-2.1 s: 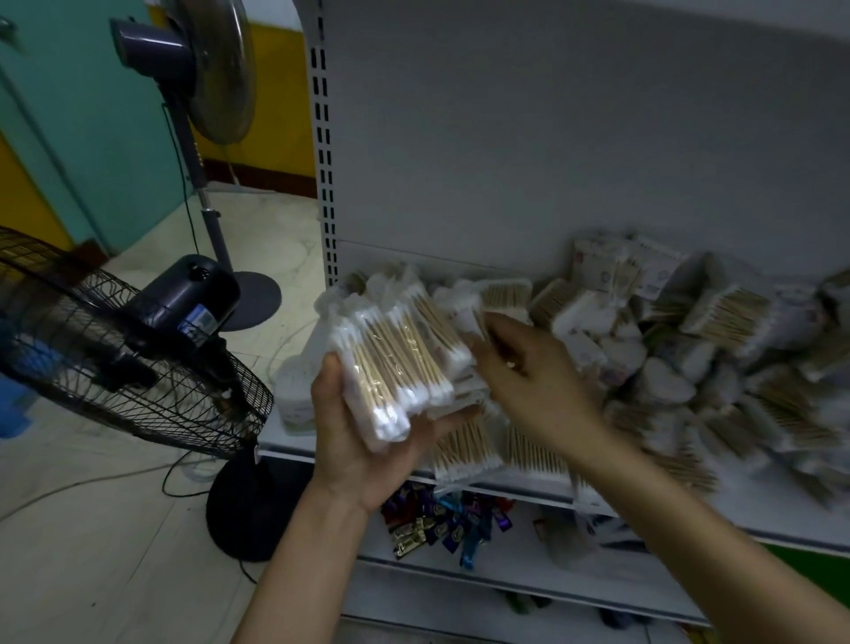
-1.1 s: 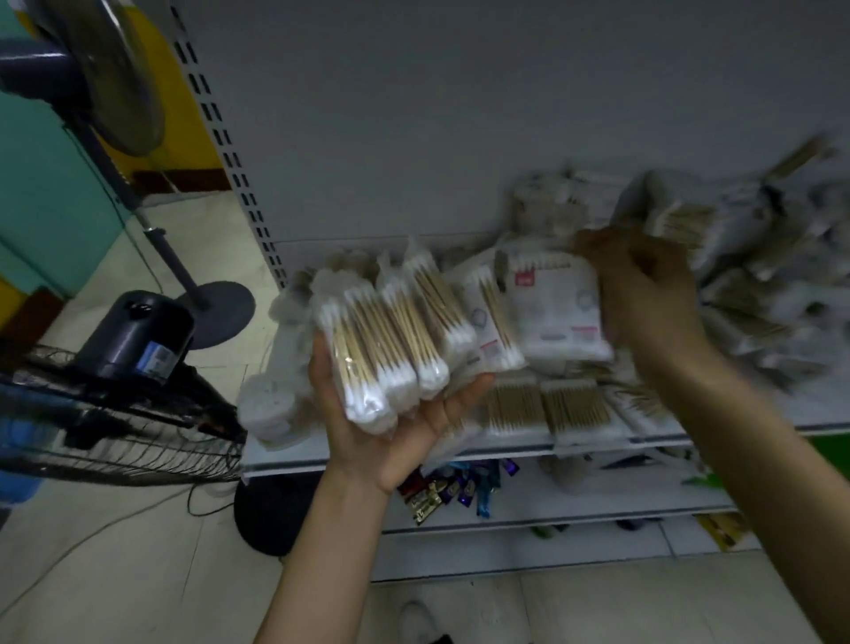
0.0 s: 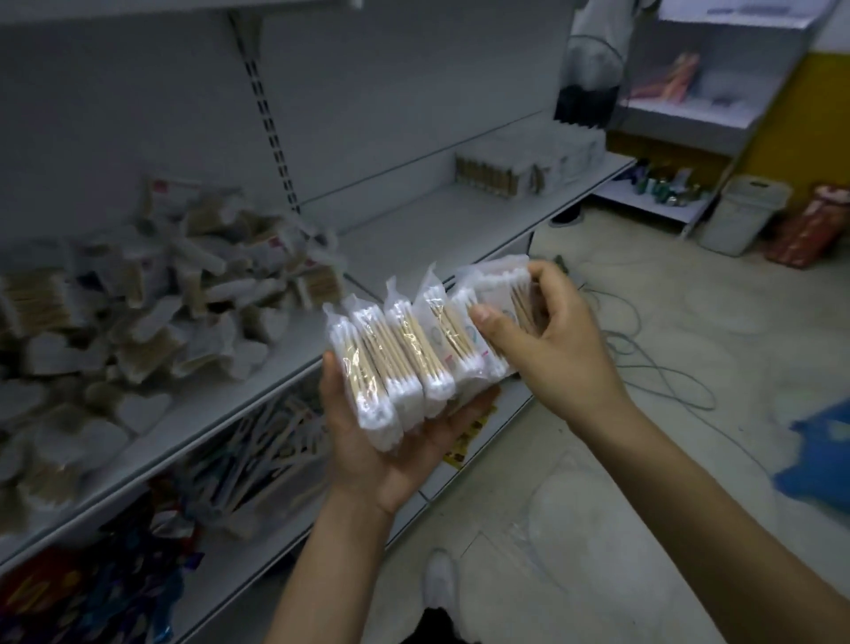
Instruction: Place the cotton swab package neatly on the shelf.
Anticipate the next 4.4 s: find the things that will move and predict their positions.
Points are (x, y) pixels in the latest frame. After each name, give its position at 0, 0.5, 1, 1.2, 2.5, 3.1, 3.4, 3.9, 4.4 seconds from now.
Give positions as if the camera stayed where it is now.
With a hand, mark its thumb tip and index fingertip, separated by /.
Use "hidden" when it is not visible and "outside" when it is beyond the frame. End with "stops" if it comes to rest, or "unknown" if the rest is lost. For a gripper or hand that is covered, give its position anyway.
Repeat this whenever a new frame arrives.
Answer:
bunch of cotton swab packs: (398, 361) (511, 200) (517, 175) (527, 182) (501, 182) (466, 188) (459, 191) (486, 157) (519, 152)
cotton swab pack: (505, 303) (596, 185) (553, 167) (540, 174) (524, 120) (457, 154) (451, 164) (481, 145) (518, 121)
cotton swab pack: (475, 339) (560, 181) (546, 159) (547, 164) (508, 165) (479, 176) (473, 178) (502, 143) (536, 118)
left hand: (359, 346)/(454, 323) (485, 187)/(534, 177) (498, 167)/(522, 162) (512, 173)/(526, 168) (481, 176)/(500, 163) (458, 171)/(459, 180) (450, 177)/(458, 186) (483, 141)/(478, 150) (520, 125)/(502, 143)
right hand: (473, 302)/(486, 282) (592, 190)/(592, 167) (552, 169)/(545, 159) (534, 165)/(522, 161) (523, 123)/(526, 107) (454, 143)/(452, 145) (456, 150)/(448, 151) (474, 137)/(473, 152) (538, 117)/(533, 106)

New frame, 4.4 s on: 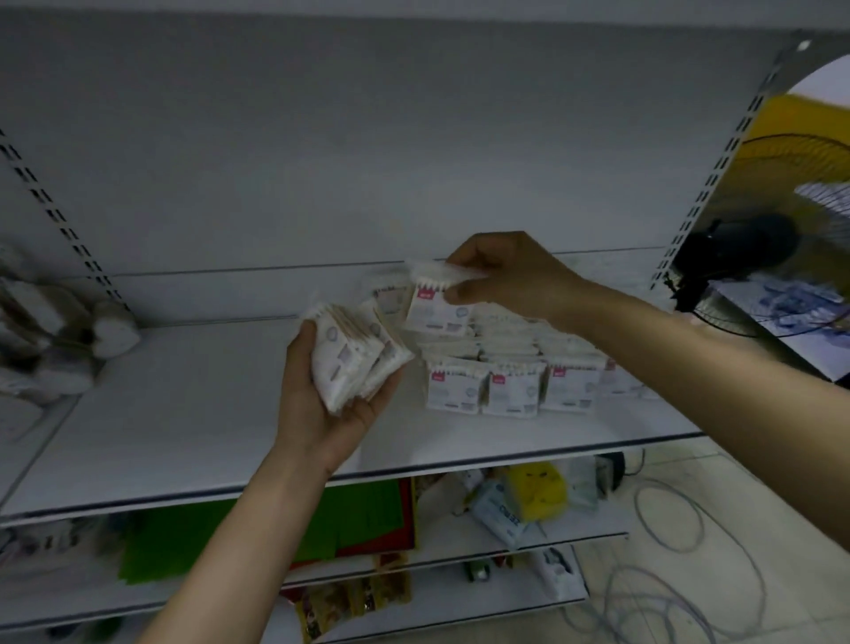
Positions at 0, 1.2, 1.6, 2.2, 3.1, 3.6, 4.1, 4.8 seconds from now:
bunch of cotton swab packs: (349, 356) (287, 356) (277, 356) (275, 357) (278, 364) (296, 371) (347, 344) (376, 329)
cotton swab pack: (440, 300) (372, 300) hidden hidden hidden hidden hidden hidden
cotton swab pack: hidden hidden (334, 359) (380, 311) hidden hidden hidden hidden
cotton swab pack: hidden hidden hidden hidden (332, 351) (373, 316) (357, 304) hidden
left hand: (326, 317)/(368, 316) (282, 348)/(328, 345) (281, 344)/(324, 342) (279, 355)/(319, 345) (292, 353)/(320, 346) (315, 377)/(316, 361) (366, 358)/(349, 344) (381, 349)/(372, 336)
right hand: (445, 300)/(445, 275) (380, 283)/(376, 274) (309, 301)/(337, 315) (379, 296)/(381, 287) (320, 308)/(331, 305) (378, 300)/(378, 287) (356, 300)/(360, 284) (402, 319)/(399, 295)

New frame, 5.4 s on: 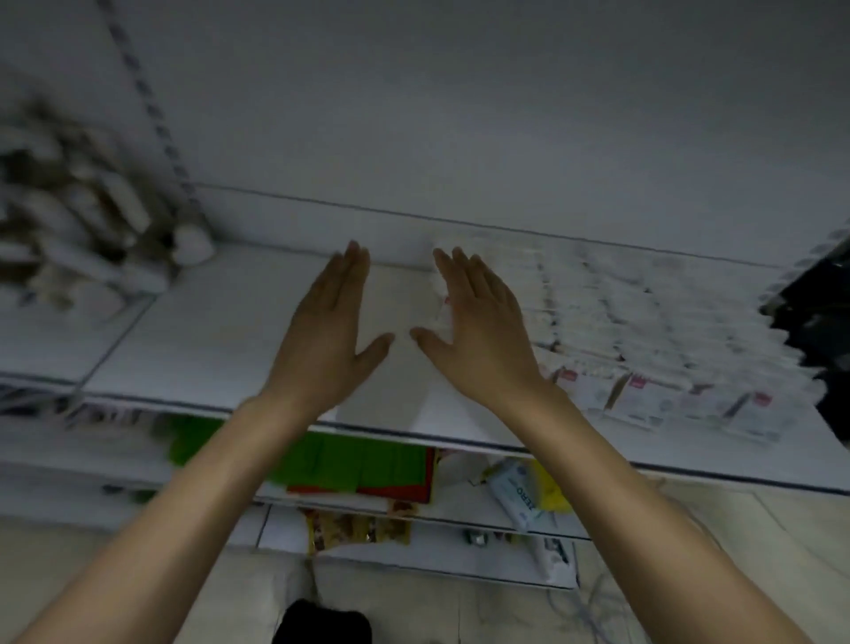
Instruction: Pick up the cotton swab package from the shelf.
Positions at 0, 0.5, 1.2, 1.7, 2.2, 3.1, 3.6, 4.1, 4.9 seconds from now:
bunch of cotton swab packs: (427, 303) (381, 322) hidden hidden hidden hidden hidden hidden hidden
left hand: (391, 330)/(356, 245) (35, 406)/outside outside outside outside outside outside outside outside
right hand: (409, 319)/(440, 239) (56, 378)/(85, 265) outside outside outside outside outside outside outside

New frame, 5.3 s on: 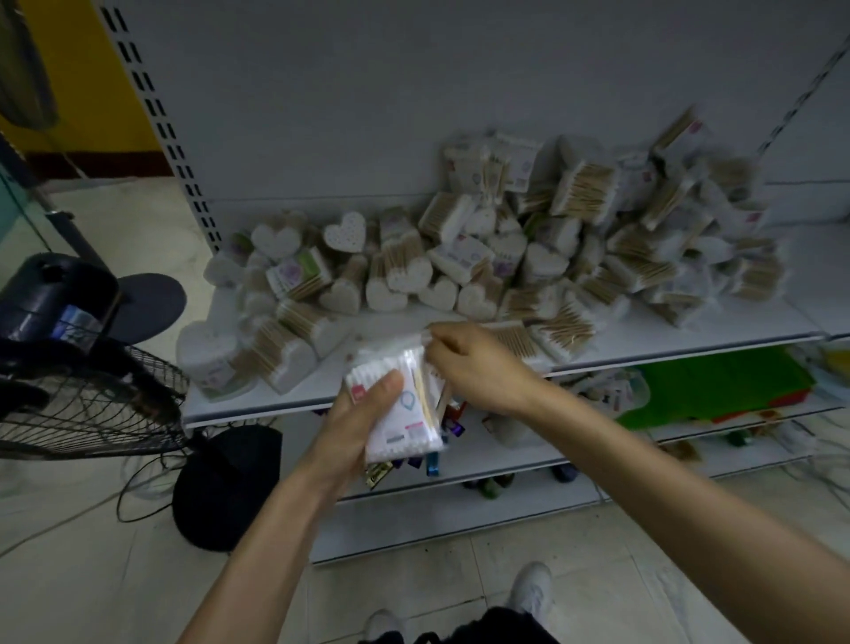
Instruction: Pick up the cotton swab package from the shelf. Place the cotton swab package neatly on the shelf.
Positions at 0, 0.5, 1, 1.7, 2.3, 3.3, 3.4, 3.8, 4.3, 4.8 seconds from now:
cotton swab pack: (352, 393) (357, 393) (346, 361) (332, 318) (352, 343) (268, 361) (278, 347) (476, 318) outside outside
cotton swab pack: hidden (380, 366) (368, 327) (353, 275) (370, 296) (287, 314) (298, 302) (519, 274) outside outside
cotton swab pack: (398, 401) (410, 366) (394, 336) (373, 295) (394, 315) (334, 319) (349, 313) (498, 295) outside outside
cotton swab pack: (518, 345) (491, 354) (456, 349) (421, 251) (430, 284) (347, 306) (362, 292) (598, 280) outside outside
cotton swab pack: (448, 216) (448, 216) (448, 216) (439, 214) (467, 222) (378, 297) (391, 289) (584, 280) outside outside
cotton swab pack: (462, 259) (462, 259) (462, 259) (462, 259) (462, 259) (450, 252) (451, 243) (608, 287) outside outside
left hand: (406, 375)/(417, 358) (349, 360)/(395, 338) (464, 332)/(474, 320) (313, 271)/(365, 249) (341, 305)/(378, 279) (251, 327)/(326, 285) (258, 318)/(336, 277) (464, 277)/(524, 255) outside outside
right hand: (421, 338)/(433, 365) (505, 401)/(478, 357) (488, 268)/(452, 299) (450, 215)/(448, 190) (480, 221)/(494, 248) (450, 271)/(459, 247) (462, 251)/(464, 235) (642, 227)/(615, 279) outside outside

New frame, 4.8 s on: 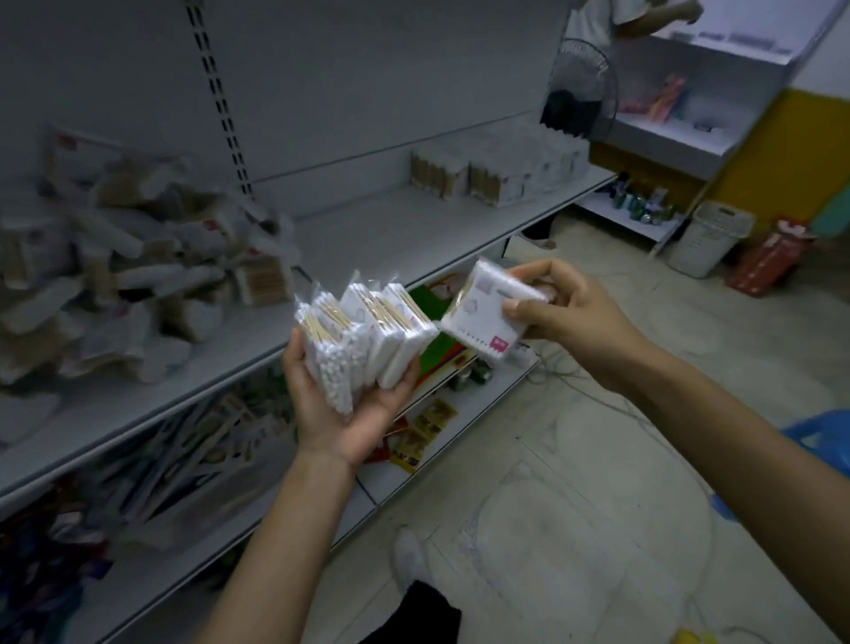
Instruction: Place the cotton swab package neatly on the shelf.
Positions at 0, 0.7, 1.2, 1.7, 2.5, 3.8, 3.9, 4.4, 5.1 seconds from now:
cotton swab pack: (323, 359) (433, 209) (445, 200) (477, 213) (448, 205) (464, 219) (450, 223) (466, 204) (464, 205)
cotton swab pack: (343, 332) hidden hidden (474, 200) (449, 191) hidden hidden hidden hidden
cotton swab pack: (372, 329) hidden hidden (489, 191) (466, 176) (480, 195) (465, 200) (481, 183) (481, 186)
cotton swab pack: (396, 332) hidden hidden (487, 203) (471, 189) (502, 144) (504, 149) (479, 195) (483, 191)
cotton swab pack: (413, 319) hidden hidden (483, 197) (474, 157) (466, 182) stops
cotton swab pack: (490, 312) (485, 204) (475, 166) (466, 186) hidden hidden hidden hidden hidden
left hand: (309, 327)/(374, 308) (422, 185)/(457, 187) (440, 170)/(438, 180) (469, 190)/(462, 192) (428, 194)/(455, 174) (449, 200)/(453, 193) (440, 200)/(433, 202) (463, 180)/(448, 188) (467, 178)/(444, 193)
right hand: (507, 301)/(506, 281) (495, 189)/(467, 182) (485, 162)/(470, 150) (471, 171)/(460, 163) (480, 141)/(481, 131) (501, 139)/(509, 122) (503, 147)/(511, 127) (494, 188)/(486, 173) (503, 192)/(492, 188)

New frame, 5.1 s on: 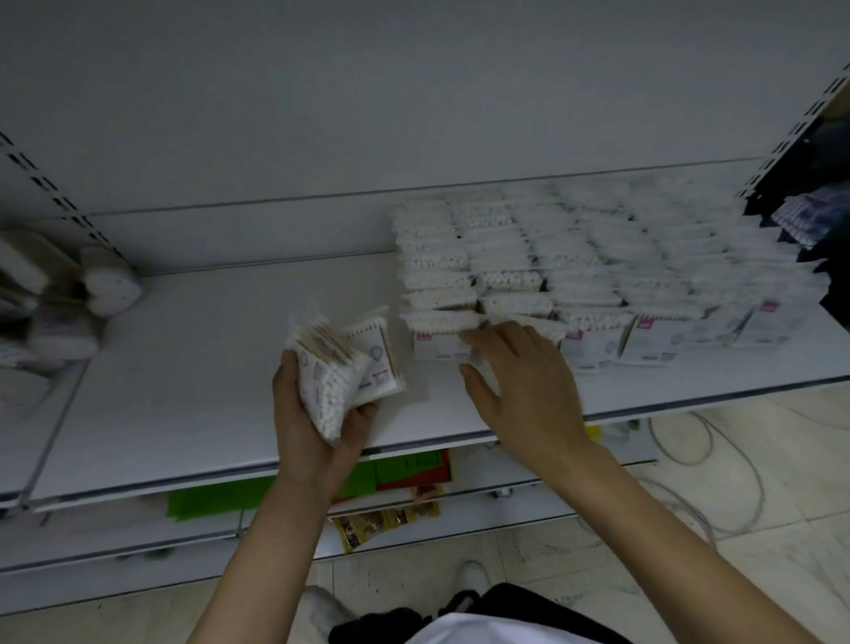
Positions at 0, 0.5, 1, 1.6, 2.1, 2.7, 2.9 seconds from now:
cotton swab pack: (325, 381) (330, 390) (325, 396) (383, 426) (426, 396) (430, 395) (432, 401)
cotton swab pack: (375, 359) (378, 365) (374, 367) (445, 364) (468, 352) stops
left hand: (310, 350)/(345, 322) (311, 360)/(342, 324) (304, 368)/(345, 338) (408, 401)/(408, 394) (440, 369)/(449, 359) (454, 367)/(449, 354) (448, 371)/(451, 363)
right hand: (467, 361)/(466, 335) (490, 363)/(494, 339) (475, 352)/(473, 364) (469, 356)/(474, 336) (474, 334)/(487, 310) (519, 320)/(513, 316) (518, 325)/(516, 299)

